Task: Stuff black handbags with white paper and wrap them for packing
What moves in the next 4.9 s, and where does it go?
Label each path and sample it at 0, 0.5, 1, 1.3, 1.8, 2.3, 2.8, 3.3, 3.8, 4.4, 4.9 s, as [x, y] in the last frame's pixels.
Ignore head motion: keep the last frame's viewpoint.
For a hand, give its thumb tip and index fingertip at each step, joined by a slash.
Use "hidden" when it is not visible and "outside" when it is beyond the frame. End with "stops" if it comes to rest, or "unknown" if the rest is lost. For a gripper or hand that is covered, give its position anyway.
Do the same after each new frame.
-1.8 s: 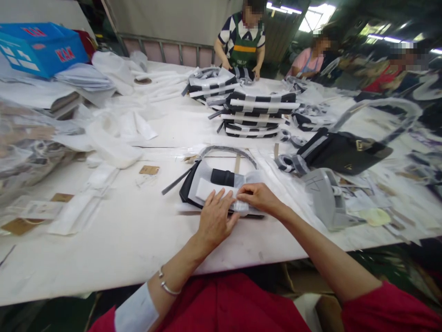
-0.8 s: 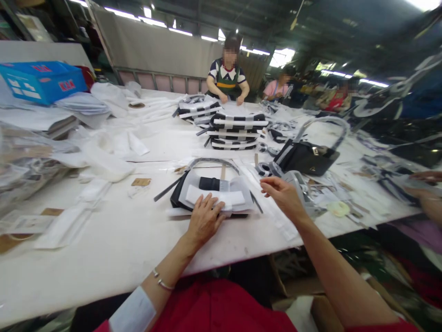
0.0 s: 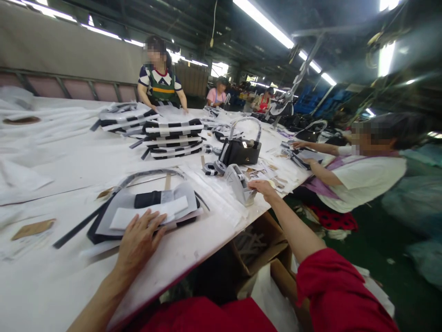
piece of clear tape: [249, 186] [256, 201] [213, 206] [171, 211] [161, 212] [168, 197] [159, 203] hidden hidden hidden hidden
left hand: [164, 227]/[165, 216] [163, 226]/[165, 215] [162, 227]/[165, 217] [163, 228]/[166, 217] [163, 227]/[166, 216] [163, 227]/[166, 217] [164, 227]/[166, 218] [146, 231]/[150, 219] [124, 241]/[131, 225] [111, 242]/[129, 226] [116, 240]/[130, 224]
right hand: [249, 184]/[250, 187] [258, 197]/[263, 200] unknown

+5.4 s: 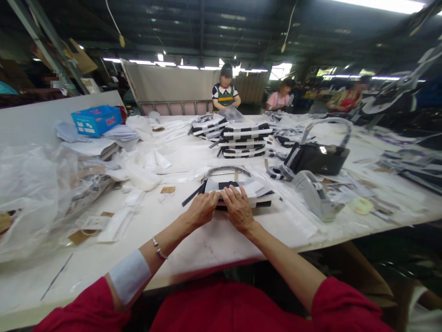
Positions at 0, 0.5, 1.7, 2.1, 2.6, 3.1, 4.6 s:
black handbag with white protective wrapping: [231, 192] [232, 192] [225, 186] [223, 184] [222, 183] [226, 185] [223, 195]
long clear plastic strip: hidden hidden [283, 199] [264, 215] [246, 234] [241, 249] [221, 178]
left hand: [211, 204]/[219, 197] [213, 208]/[220, 197] [202, 201]/[201, 191] [200, 202]/[198, 191] [198, 204]/[197, 192] [204, 204]/[207, 191] [214, 211]/[219, 201]
right hand: [222, 206]/[219, 192] [219, 208]/[219, 200] [300, 204]/[301, 208] [259, 224]/[261, 226] [229, 203]/[232, 192] [231, 230]/[226, 217] [217, 171]/[221, 172]

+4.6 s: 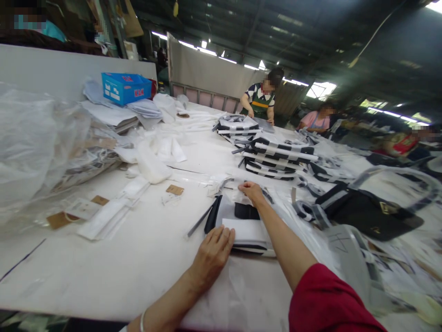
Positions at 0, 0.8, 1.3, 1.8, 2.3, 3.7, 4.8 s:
black handbag with white protective wrapping: [242, 226] [252, 229] [253, 232] [253, 228] [253, 228] [256, 234] [256, 233]
long clear plastic strip: [238, 196] [239, 262] [239, 270] [237, 256] [238, 269] [240, 280] [235, 253]
left hand: [226, 244]/[235, 231] [223, 242]/[233, 231] [227, 244]/[235, 237] [226, 244]/[234, 237] [226, 244]/[236, 236] [238, 246]/[238, 239] [233, 243]/[235, 245]
right hand: [237, 186]/[240, 188] [239, 239]/[233, 239] [239, 240]/[237, 241] [218, 204]/[224, 203] [238, 228]/[234, 225] [247, 316]/[235, 309] [235, 267]/[237, 273]

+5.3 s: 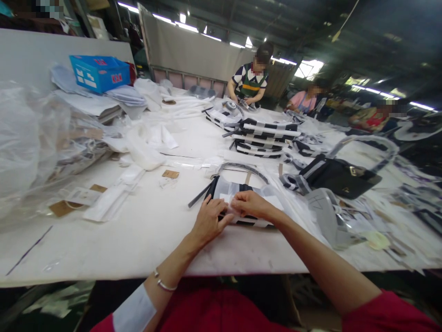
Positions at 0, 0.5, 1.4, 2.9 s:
long clear plastic strip: [231, 207] [231, 204] [233, 200] [237, 197]
left hand: [229, 214]/[229, 214] [229, 209]/[229, 212] [233, 207]/[237, 204] [233, 218]/[239, 209]
right hand: [233, 206]/[236, 210] [233, 203]/[234, 207] [233, 199]/[233, 203] [252, 230]/[255, 201]

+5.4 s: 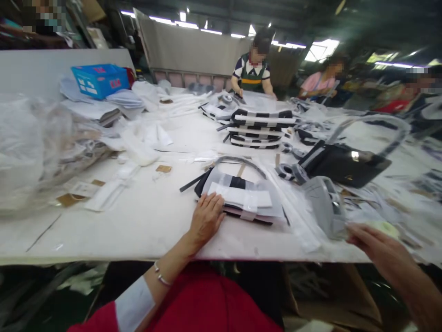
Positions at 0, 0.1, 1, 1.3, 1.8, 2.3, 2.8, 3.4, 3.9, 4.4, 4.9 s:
long clear plastic strip: [220, 188] [218, 189] [213, 189] [216, 186] [217, 186] [211, 217] stops
piece of clear tape: [344, 231] [327, 226] [219, 193] [225, 179] hidden hidden hidden hidden hidden hidden hidden
left hand: [223, 211]/[226, 200] [223, 212]/[226, 201] [217, 210]/[224, 200] [217, 209]/[224, 201] [214, 208]/[224, 200] [215, 206]/[224, 198] [241, 177]/[245, 177] [239, 179]/[240, 180] stops

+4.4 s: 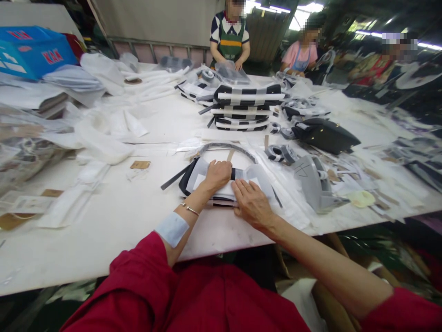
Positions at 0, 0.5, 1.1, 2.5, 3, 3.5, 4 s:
black handbag with white protective wrapping: [227, 183] [226, 183] [223, 186] [220, 217] [218, 210] [221, 216] [223, 220]
rolled strap in white wrap: [275, 153] [275, 153] [275, 153] [275, 153] [275, 153] [271, 152] [226, 160]
left hand: [228, 168]/[229, 168] [228, 168]/[229, 168] [207, 173]/[206, 163] [189, 197]/[189, 193] [202, 165]/[207, 159] [198, 166]/[203, 158] [206, 162]/[210, 161]
right hand: [237, 206]/[231, 184] [237, 213]/[237, 182] [246, 186]/[249, 174] [267, 205]/[263, 193] [264, 185]/[262, 179] [273, 158]/[269, 149] [231, 168]/[230, 173]

